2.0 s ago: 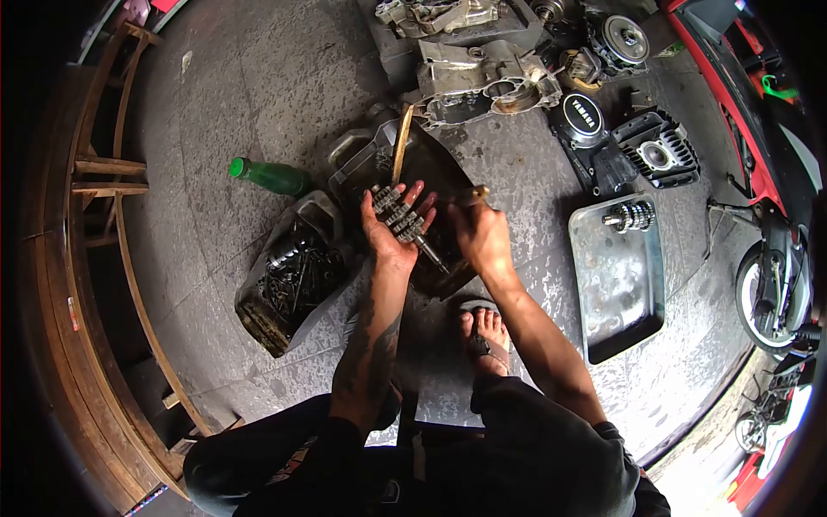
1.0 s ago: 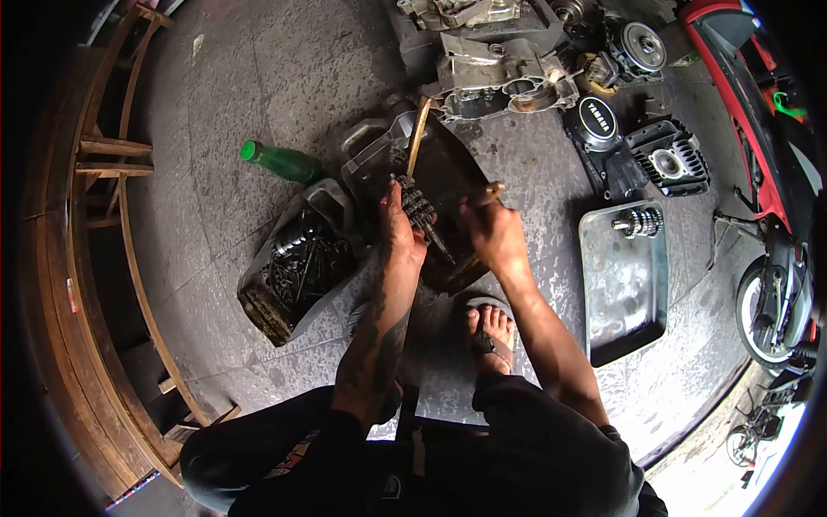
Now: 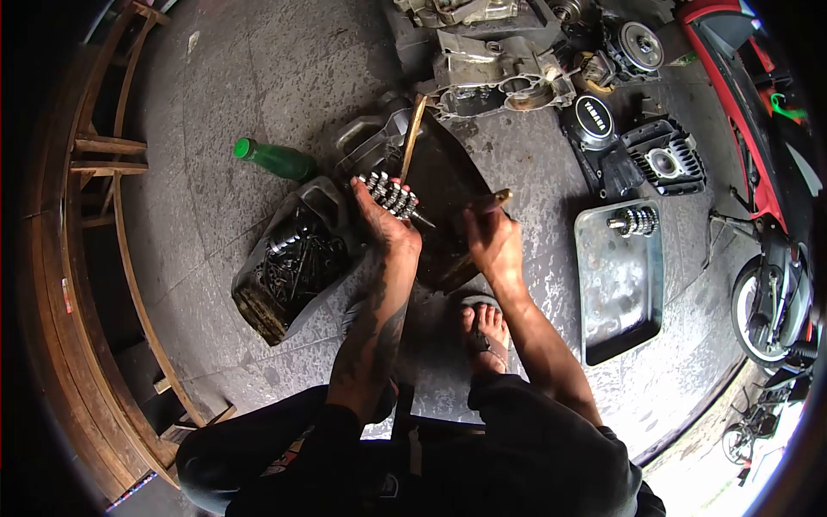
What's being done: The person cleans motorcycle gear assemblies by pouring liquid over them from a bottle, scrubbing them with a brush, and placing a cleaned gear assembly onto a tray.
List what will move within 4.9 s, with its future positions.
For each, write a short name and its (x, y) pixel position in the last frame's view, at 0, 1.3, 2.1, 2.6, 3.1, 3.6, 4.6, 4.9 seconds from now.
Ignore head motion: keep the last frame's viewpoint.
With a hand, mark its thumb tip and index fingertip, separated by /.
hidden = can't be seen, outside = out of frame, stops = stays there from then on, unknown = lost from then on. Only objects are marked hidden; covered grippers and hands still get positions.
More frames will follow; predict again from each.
steel gear shaft assembly: (394, 198) (380, 193) (395, 192) (399, 195) (403, 192) (403, 203) (406, 209) (415, 211)
paintbrush with yellow-tipped handle: (479, 207) (490, 201) (463, 203) (466, 199) (475, 205) (470, 187) (482, 197) (461, 182)
left hand: (349, 181)/(380, 175) (332, 177)/(368, 161) (355, 175)/(390, 171) (359, 180)/(390, 175) (370, 170)/(381, 176) (358, 174)/(392, 171) (365, 178)/(407, 175) (379, 177)/(411, 178)
right hand: (466, 212)/(472, 207) (473, 207)/(478, 203) (448, 211)/(447, 205) (448, 210)/(453, 209) (459, 211)/(464, 206) (455, 192)/(454, 187) (465, 203)/(466, 197) (448, 183)/(448, 175)

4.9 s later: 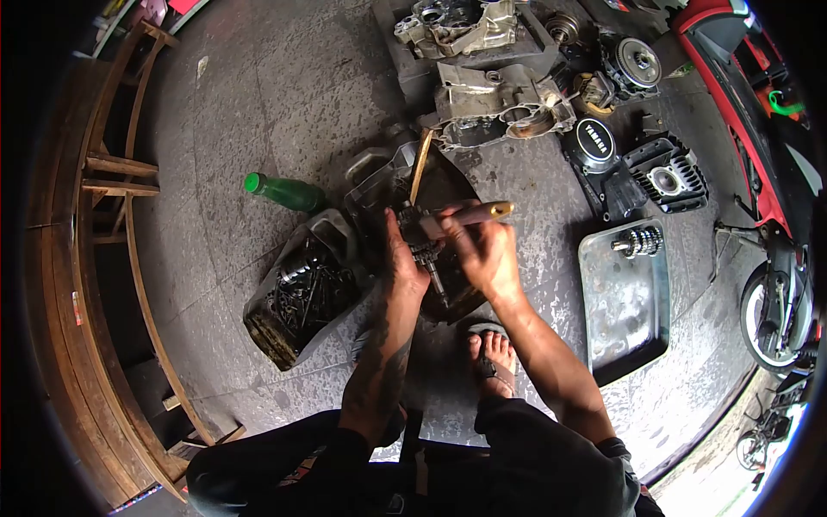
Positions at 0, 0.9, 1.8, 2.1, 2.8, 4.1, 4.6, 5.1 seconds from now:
paintbrush with yellow-tipped handle: (463, 217) (448, 194) (459, 217) (483, 208) (447, 236) (480, 219) (479, 229) (484, 205)
left hand: (385, 210)/(416, 210) (394, 209)/(427, 216) (366, 217)/(406, 216) (364, 211)/(408, 208) (387, 216)/(427, 221) (393, 220)/(420, 218) (378, 215)/(423, 211) (381, 218)/(409, 207)
right hand: (450, 219)/(450, 211) (437, 208)/(433, 203) (452, 224)/(457, 220) (468, 215)/(470, 211) (439, 242)/(428, 231) (467, 228)/(462, 219) (469, 235)/(466, 228) (471, 215)/(475, 209)

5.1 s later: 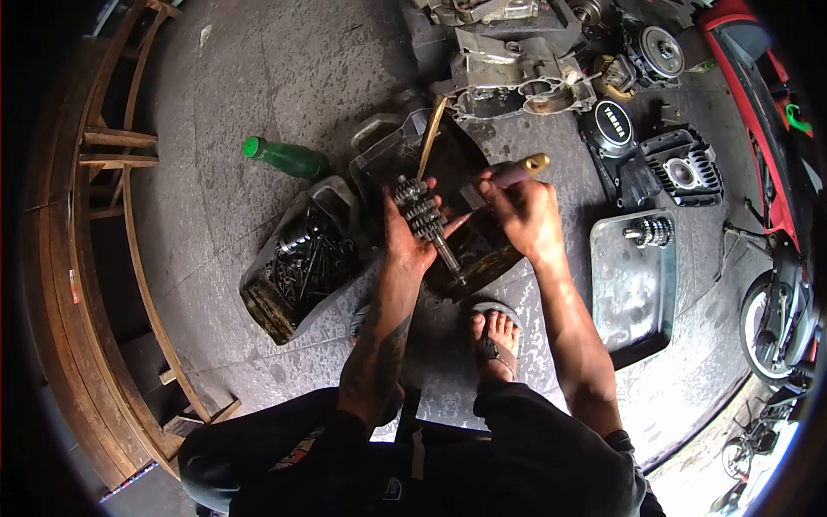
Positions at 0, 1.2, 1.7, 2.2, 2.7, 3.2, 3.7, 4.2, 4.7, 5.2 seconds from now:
steel gear shaft assembly: (424, 218) (419, 207) (428, 215) (427, 220) (427, 221) (425, 221) (417, 215) (428, 221) (428, 230) (296, 279)
paintbrush with yellow-tipped handle: (500, 178) (465, 195) (496, 176) (496, 183) (490, 206) (480, 223) (491, 199) (507, 213) (497, 212) (466, 222)
left hand: (387, 187)/(418, 176) (394, 183)/(412, 183) (392, 191)/(419, 190) (388, 193)/(427, 188) (390, 187)/(430, 186) (392, 190)/(434, 183) (381, 187)/(417, 184) (388, 186)/(422, 194) (387, 197)/(423, 206) (310, 230)/(326, 250)
right hand: (486, 188)/(490, 182) (452, 204)/(454, 197) (473, 181)/(474, 174) (476, 188)/(475, 183) (471, 216)/(472, 215) (475, 230)/(472, 223) (473, 216)/(477, 210) (484, 208)/(485, 202) (539, 201)/(548, 178) (395, 172)/(362, 151)

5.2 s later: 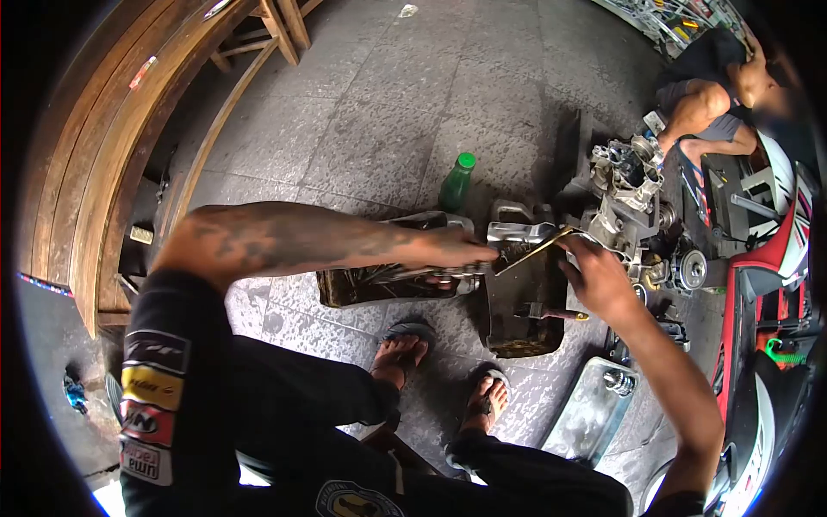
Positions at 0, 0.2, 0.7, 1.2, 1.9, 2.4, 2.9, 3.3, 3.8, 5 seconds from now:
steel gear shaft assembly: (446, 273) (396, 256) (381, 234) (370, 244) (369, 260) stops
green plastic bottle: (457, 184) (457, 184) (458, 175) (456, 235) (429, 245) (403, 234) (404, 238) (401, 238) (404, 234) (439, 246)
left hand: (499, 254)/(481, 270) (424, 232)/(418, 252) (365, 199)/(398, 217) (339, 230)/(366, 218) (336, 253)/(358, 242) (332, 255)/(356, 242) (334, 253)/(356, 241) (333, 252)/(355, 241) (335, 242)/(361, 240) (332, 246)/(365, 238)
right hand: (570, 262)/(564, 240) (484, 214)/(492, 181) (446, 197)/(461, 172) (502, 260)/(483, 213) (476, 268)/(459, 221) (450, 253)/(430, 207) (458, 265)/(432, 210) (456, 266)/(430, 212) (462, 254)/(432, 201) (490, 274)/(468, 221)

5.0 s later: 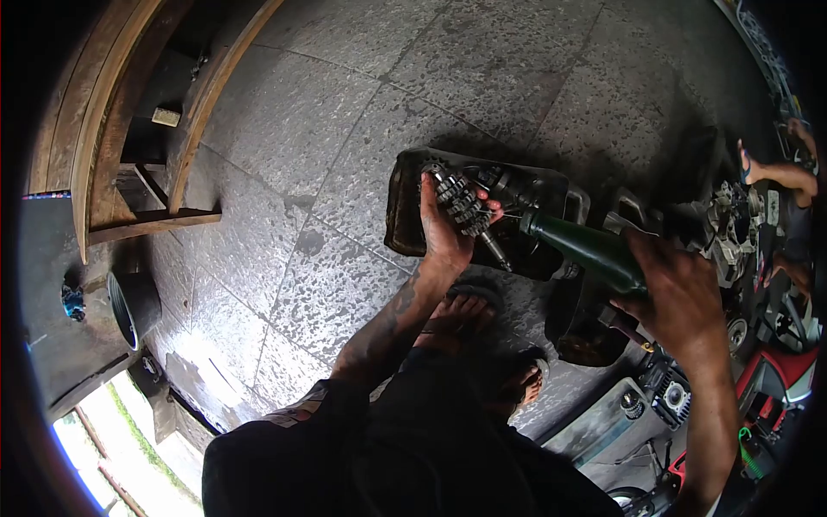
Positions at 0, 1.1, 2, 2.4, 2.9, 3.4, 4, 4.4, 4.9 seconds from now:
green plastic bottle: (591, 251) (599, 270) (585, 262) (576, 249) (578, 251) (577, 250) (577, 246) (581, 254) (578, 255)
left hand: (422, 177)/(470, 181) (405, 178)/(450, 172) (401, 175)/(450, 168) (407, 178)/(449, 172) (414, 178)/(455, 172) (407, 178)/(456, 172) (410, 178)/(459, 175) (406, 179)/(456, 176) (404, 177)/(452, 174)
right hand: (628, 308)/(635, 235) (625, 314)/(638, 252) (617, 315)/(626, 247) (612, 304)/(620, 233) (608, 306)/(616, 235) (609, 299)/(618, 232) (610, 297)/(618, 232) (612, 309)/(620, 237) (611, 309)/(620, 240)

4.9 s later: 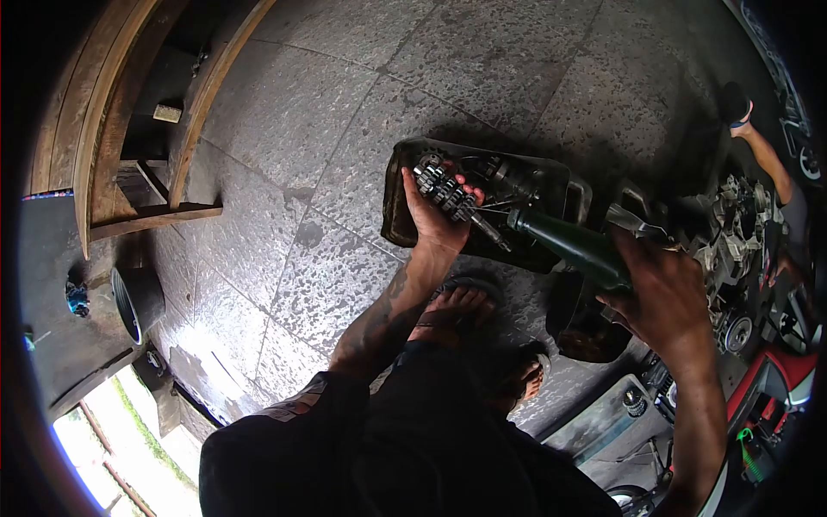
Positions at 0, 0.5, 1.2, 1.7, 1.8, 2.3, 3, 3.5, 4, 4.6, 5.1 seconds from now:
green plastic bottle: (576, 247) (582, 248) (582, 246) (586, 245) (587, 246) (597, 268) (593, 266) stops
left hand: (400, 168)/(448, 164) (402, 171)/(444, 164) (414, 170)/(444, 159) (413, 170)/(444, 157) (412, 169)/(443, 156) (414, 171)/(444, 163) (410, 174)/(438, 164) (408, 174)/(438, 164) (419, 174)/(444, 165) (425, 174)/(449, 167) (430, 176)/(455, 169)
right hand: (611, 304)/(620, 231) (614, 301)/(624, 231) (616, 303)/(626, 233) (620, 300)/(630, 232) (622, 294)/(629, 234) (629, 317)/(642, 253) (617, 317)/(634, 250) (618, 314)/(633, 248) (620, 316)/(633, 254) (615, 318)/(631, 258) (614, 315)/(630, 251)

